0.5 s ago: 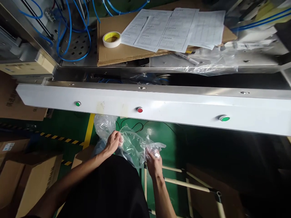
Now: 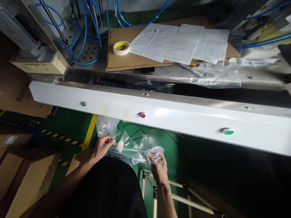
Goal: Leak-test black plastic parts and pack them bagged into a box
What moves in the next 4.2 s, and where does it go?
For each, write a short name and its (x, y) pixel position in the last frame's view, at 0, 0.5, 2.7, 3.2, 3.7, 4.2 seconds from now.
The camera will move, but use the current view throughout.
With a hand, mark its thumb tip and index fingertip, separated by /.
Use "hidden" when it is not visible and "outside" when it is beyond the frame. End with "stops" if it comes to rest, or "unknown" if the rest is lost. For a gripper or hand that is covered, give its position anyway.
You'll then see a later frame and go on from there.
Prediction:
large clear plastic bag: (107, 126) (107, 126) (116, 131) (113, 133) (117, 132) (118, 133)
crumpled clear plastic wrap: (156, 153) (146, 149) hidden hidden hidden hidden
right hand: (147, 153)/(151, 152) (144, 150)/(147, 149) (127, 133)/(124, 133) (129, 125)/(126, 128) (130, 122)/(126, 124) (129, 123)/(126, 124)

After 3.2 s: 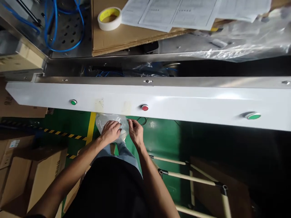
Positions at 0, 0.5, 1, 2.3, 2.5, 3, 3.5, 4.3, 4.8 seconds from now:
large clear plastic bag: (114, 128) (118, 128) (118, 128) stops
left hand: (120, 129)/(122, 124) (126, 118)/(123, 118) (124, 115)/(121, 116) (127, 117)/(123, 119) (126, 116)/(122, 119) (126, 121)/(122, 122) (125, 122)/(122, 125) (122, 123)/(121, 124) (123, 121)/(123, 122)

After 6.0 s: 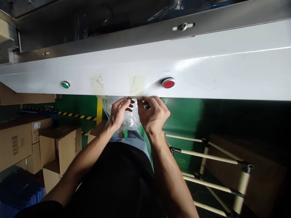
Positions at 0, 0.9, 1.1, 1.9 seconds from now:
left hand: (131, 98)/(134, 102) (130, 100)/(130, 103) (130, 97)/(127, 107) (110, 101)/(113, 99)

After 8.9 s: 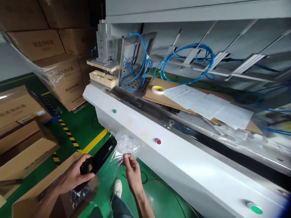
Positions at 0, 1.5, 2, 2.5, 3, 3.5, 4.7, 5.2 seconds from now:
long black plastic part: (99, 157) (133, 98) (122, 93) (101, 89) (110, 77) (110, 77) (107, 76) (107, 76)
clear plastic sleeve: (120, 153) (146, 121) hidden hidden hidden hidden hidden hidden
left hand: (92, 170)/(91, 156) (127, 103)/(130, 102) (118, 93)/(125, 99) unknown
right hand: (124, 152)/(122, 158) (152, 124)/(154, 131) unknown

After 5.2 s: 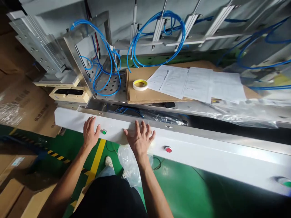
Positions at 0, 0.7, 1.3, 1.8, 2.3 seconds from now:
left hand: (99, 125)/(97, 117) (106, 145)/(103, 134) (107, 143)/(104, 133) (113, 140)/(110, 131) (115, 140)/(116, 131)
right hand: (125, 129)/(136, 120) (202, 162)/(215, 162) (268, 180)/(280, 180) (186, 151)/(192, 145) (148, 142)/(148, 133)

